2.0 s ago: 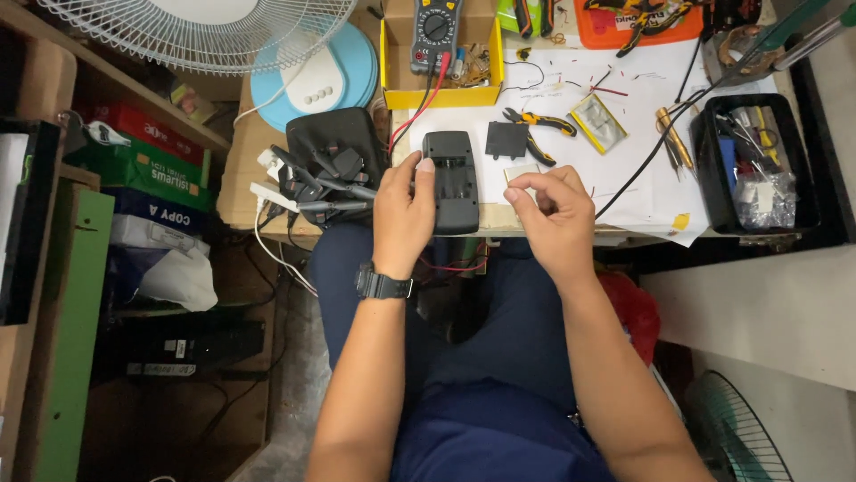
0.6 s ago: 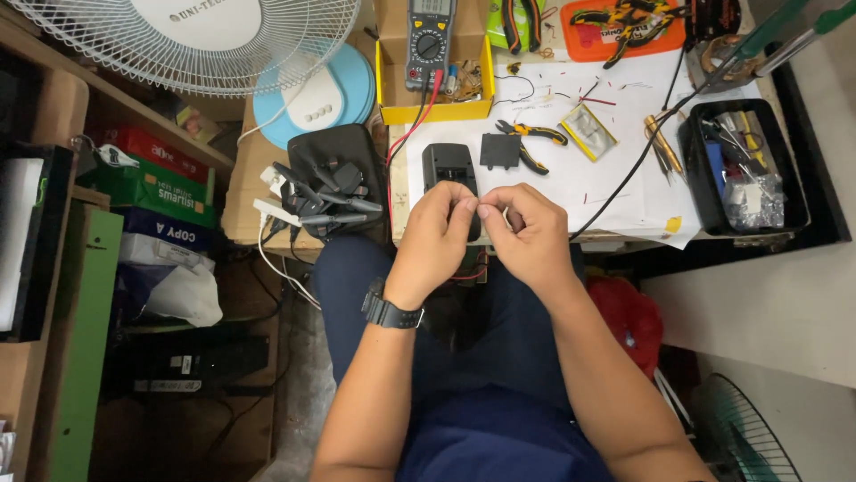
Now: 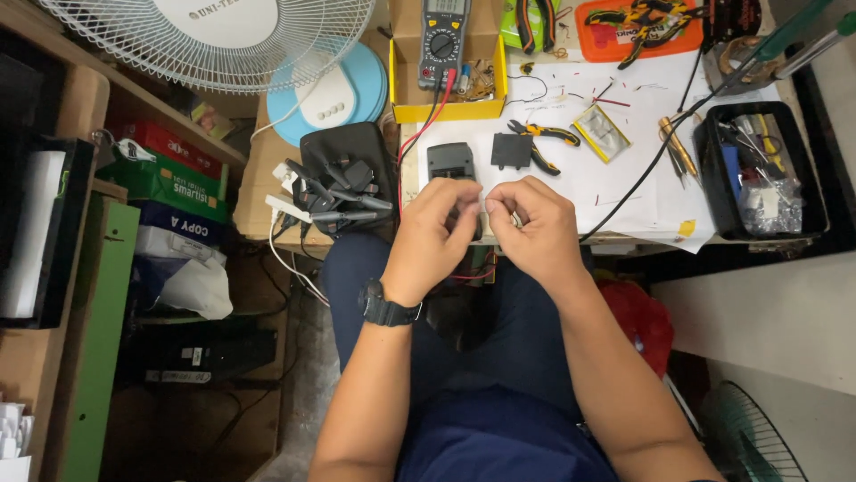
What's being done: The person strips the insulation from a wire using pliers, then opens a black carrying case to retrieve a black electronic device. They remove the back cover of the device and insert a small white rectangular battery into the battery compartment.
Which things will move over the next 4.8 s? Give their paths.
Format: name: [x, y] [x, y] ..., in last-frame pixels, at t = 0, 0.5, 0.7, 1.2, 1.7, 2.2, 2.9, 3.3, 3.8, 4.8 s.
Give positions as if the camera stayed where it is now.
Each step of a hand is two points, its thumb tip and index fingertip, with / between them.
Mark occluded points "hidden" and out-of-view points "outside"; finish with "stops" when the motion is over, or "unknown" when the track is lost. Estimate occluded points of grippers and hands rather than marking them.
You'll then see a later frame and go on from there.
left hand: [474, 205]/[480, 191] [473, 202]/[480, 196] [471, 201]/[479, 196] [469, 200]/[474, 197] [470, 196]/[475, 186] [483, 189]/[487, 189] [478, 184]/[483, 193] [473, 181]/[477, 192] stops
right hand: [495, 200]/[491, 203] [493, 200]/[488, 203] [493, 198]/[490, 201] [488, 202]/[482, 200] [498, 196]/[490, 193] [498, 194]/[493, 194] [496, 193]/[490, 195] [494, 198]/[497, 174] [493, 197]/[503, 165] [656, 171]/[657, 158]

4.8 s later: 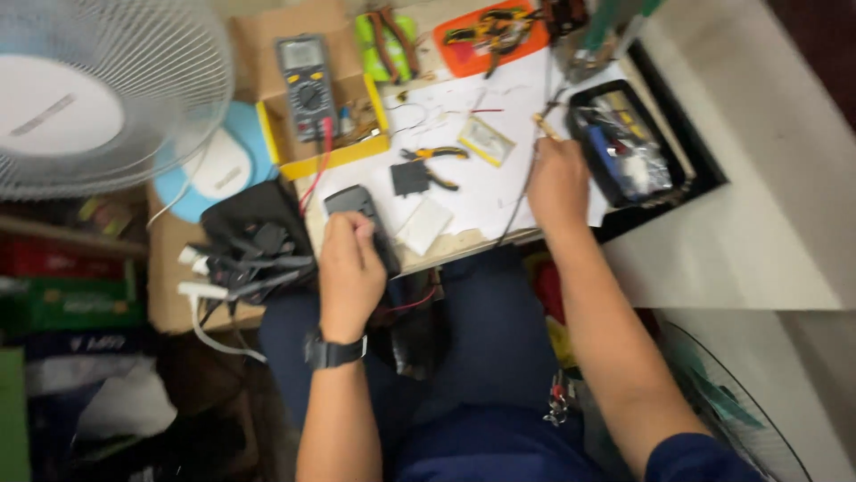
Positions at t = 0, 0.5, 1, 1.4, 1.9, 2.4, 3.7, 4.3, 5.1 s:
white rectangular battery with yellow edge: [425, 225] [425, 225] [425, 225] [425, 225] [428, 222] [408, 255] [287, 257] [286, 229] [302, 229]
metal tweezers: [552, 155] [558, 155] [535, 186] hidden hidden hidden [367, 214] [341, 196] [342, 206]
left hand: [362, 225]/[368, 230] [358, 224]/[363, 230] [354, 221]/[358, 229] [355, 219]/[361, 230] [342, 215]/[352, 216] [349, 283]/[335, 265] [311, 266]/[265, 237] [308, 221]/[298, 216] [336, 227]/[315, 214]
right hand: [540, 161]/[537, 149] [572, 175]/[571, 127] [525, 213]/[533, 185] [430, 249]/[398, 221] [426, 246]/[416, 214] [393, 257]/[385, 235] [356, 226]/[344, 219] [342, 207]/[331, 202] [333, 210]/[328, 205]

